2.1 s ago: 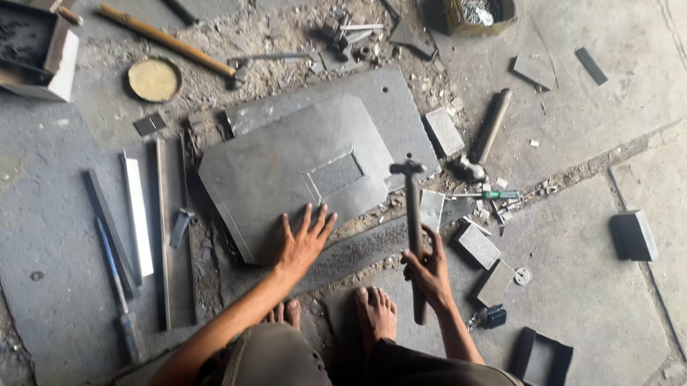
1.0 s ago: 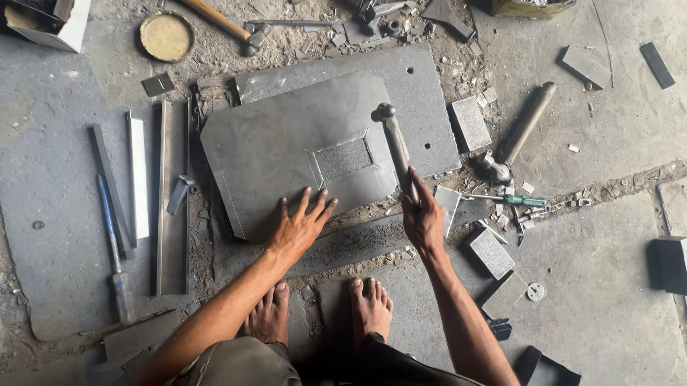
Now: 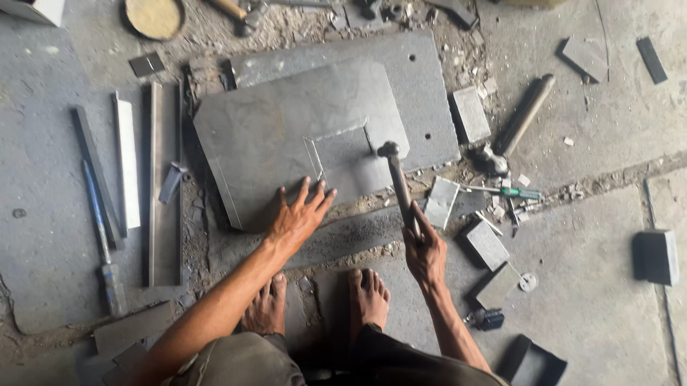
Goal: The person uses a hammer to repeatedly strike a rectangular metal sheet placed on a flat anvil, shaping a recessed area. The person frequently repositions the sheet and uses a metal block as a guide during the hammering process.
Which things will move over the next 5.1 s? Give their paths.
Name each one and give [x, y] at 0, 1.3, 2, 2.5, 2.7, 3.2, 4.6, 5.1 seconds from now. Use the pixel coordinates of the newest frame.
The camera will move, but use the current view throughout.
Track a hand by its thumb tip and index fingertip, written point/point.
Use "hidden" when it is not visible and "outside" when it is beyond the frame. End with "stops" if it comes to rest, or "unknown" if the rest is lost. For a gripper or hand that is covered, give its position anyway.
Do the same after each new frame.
metal sheet with rectangular cutout: [298, 144] [303, 151] [297, 168] [190, 116] [97, 73] [305, 134] [326, 138] [326, 138]
ball-peen hammer with slim dark handle: [404, 198] [414, 174] [441, 242] [441, 242] [441, 242] [432, 259] [390, 186] [380, 187]
rectangular metal block: [470, 114] [470, 114] [489, 125] [439, 119] [351, 135] [379, 127] stops
left hand: [303, 214]/[331, 192] [307, 223]/[318, 209] [222, 197]/[218, 195] [77, 171]/[78, 174] outside [205, 156]/[203, 153] [266, 161]/[235, 147] [267, 159]/[233, 148]
right hand: [405, 228]/[417, 202] [411, 207]/[424, 187] [471, 156]/[501, 136] [428, 148]/[445, 132] [326, 178]/[362, 151] [396, 245]/[413, 229] [387, 216]/[399, 186] [378, 212]/[385, 183]

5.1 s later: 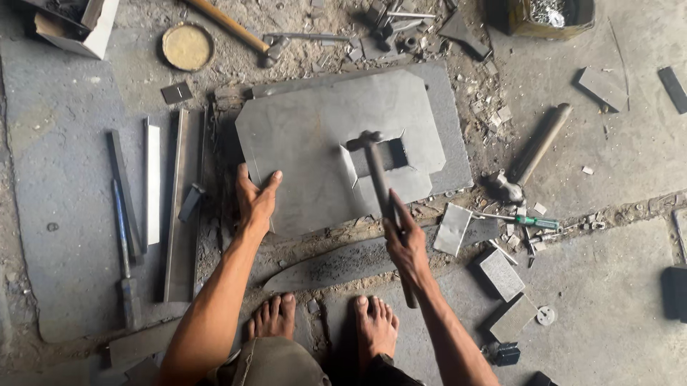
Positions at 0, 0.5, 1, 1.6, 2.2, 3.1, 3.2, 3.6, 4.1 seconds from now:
metal sheet with rectangular cutout: [336, 150] [333, 146] [331, 152] [323, 149] [319, 154] [407, 157] [407, 154] [392, 164] [387, 161]
ball-peen hammer with slim dark handle: [384, 202] [385, 225] [390, 220] [402, 215] [377, 211] [416, 290] stops
left hand: [279, 171]/[248, 161] [275, 172]/[257, 164] [274, 176]/[255, 168] [268, 176]/[245, 168] [263, 182]/[245, 171] [325, 111]/[312, 71] [287, 142]/[260, 124] [289, 148]/[280, 154] [296, 147]/[286, 153]
right hand: [386, 223]/[394, 195] [384, 246]/[397, 216] [385, 229]/[399, 203] [398, 231]/[410, 204] [376, 232]/[387, 201] [453, 196]/[453, 197] [448, 200]/[449, 198] [430, 201]/[431, 209] [429, 206]/[425, 217]

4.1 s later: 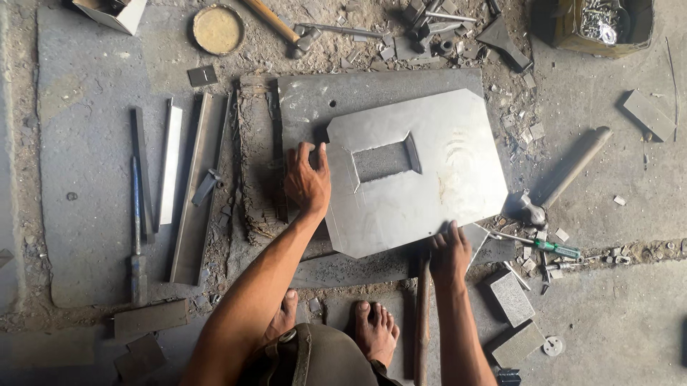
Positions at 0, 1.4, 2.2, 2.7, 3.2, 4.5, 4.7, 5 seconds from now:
ball-peen hammer with slim dark handle: [423, 302] [401, 211] [391, 209] [395, 236] [387, 217] [409, 234] [443, 309] [449, 335]
rectangular metal block: [381, 162] [381, 162] [381, 162] [381, 162] [381, 162] [381, 162] [381, 162] [364, 170]
left hand: [324, 147]/[312, 152] [325, 147]/[315, 154] [326, 148]/[316, 157] [322, 147]/[311, 154] [319, 151]/[312, 158] [314, 146]/[305, 151] [346, 216]/[349, 184] [358, 233]/[371, 225]
right hand: [452, 223]/[446, 233] [397, 225]/[413, 197] [393, 226]/[403, 197] [393, 245]/[408, 217] [397, 225]/[413, 197] [407, 259]/[424, 233] [439, 330]/[455, 313] [415, 308]/[420, 294]

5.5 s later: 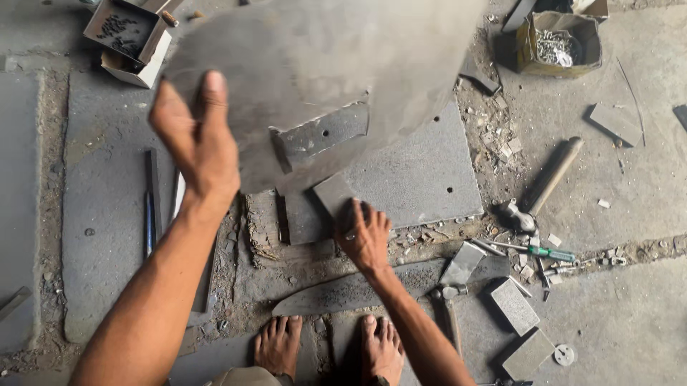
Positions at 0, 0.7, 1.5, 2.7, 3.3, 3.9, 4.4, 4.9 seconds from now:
metal sheet with rectangular cutout: [317, 80] [359, 175] [390, 155] [397, 142] [391, 141] [386, 140] stops
ball-peen hammer with slim dark handle: [453, 330] [453, 330] [453, 335] [419, 206] [401, 195] [402, 211] [415, 212] [406, 223]
rectangular metal block: [337, 197] [485, 179] [495, 168] stops
left hand: [216, 77]/[209, 81] [283, 158]/[254, 148] [345, 221]/[326, 163] [359, 222]/[332, 166] [358, 220]/[327, 164] [356, 221]/[326, 166] [354, 215]/[322, 165] [353, 217]/[321, 167]
right hand: [338, 232]/[358, 198] [474, 200]/[485, 194] [465, 322]/[455, 323] [413, 205]/[419, 183] [402, 201]/[402, 178] [400, 219]/[399, 196] [417, 223]/[417, 201] [406, 233]/[405, 207]

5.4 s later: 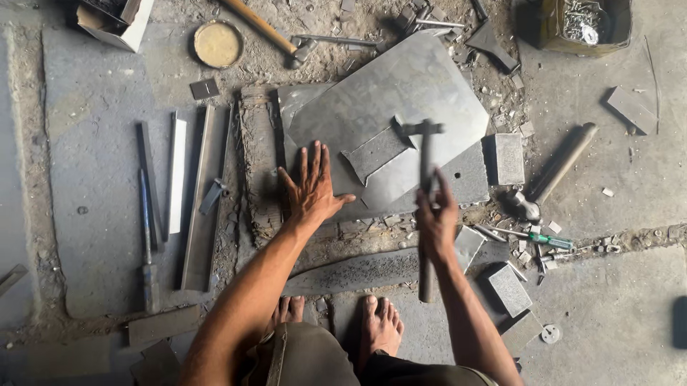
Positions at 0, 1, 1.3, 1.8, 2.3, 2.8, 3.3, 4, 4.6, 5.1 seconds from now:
ball-peen hammer with slim dark handle: [425, 195] [407, 174] [427, 186] [421, 207] [416, 209] [406, 195] [380, 186] [395, 212] [403, 213] [393, 204]
left hand: [355, 202]/[321, 149] [359, 198]/[321, 146] [359, 195]/[322, 142] [356, 196]/[321, 139] [355, 197]/[322, 139] [357, 197]/[323, 139] [357, 198]/[324, 140] [360, 194]/[326, 135] stops
right hand: [421, 195]/[436, 171] [402, 175]/[413, 147] [421, 189]/[437, 161] [418, 205]/[430, 177] [411, 218]/[421, 188] [398, 211]/[415, 188] [378, 200]/[390, 180] [392, 227]/[407, 211] [400, 232]/[413, 215] [396, 218]/[404, 202]

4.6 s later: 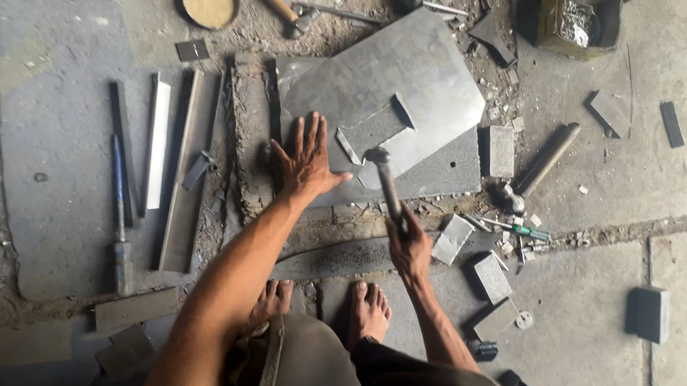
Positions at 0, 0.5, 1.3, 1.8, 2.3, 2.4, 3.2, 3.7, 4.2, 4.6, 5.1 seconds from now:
ball-peen hammer with slim dark handle: [394, 206] [385, 196] [372, 173] [371, 172] [374, 181] [382, 183] [381, 197] [388, 211] [389, 203] [384, 200] [379, 193]
right hand: [391, 225]/[403, 207] [387, 210]/[395, 195] [371, 189]/[381, 171] [370, 186]/[381, 168] [373, 197]/[384, 184] [376, 199]/[389, 183] [381, 215]/[392, 200] [386, 226]/[398, 212] [388, 219]/[399, 204] [384, 215]/[393, 199] [378, 206]/[389, 189]

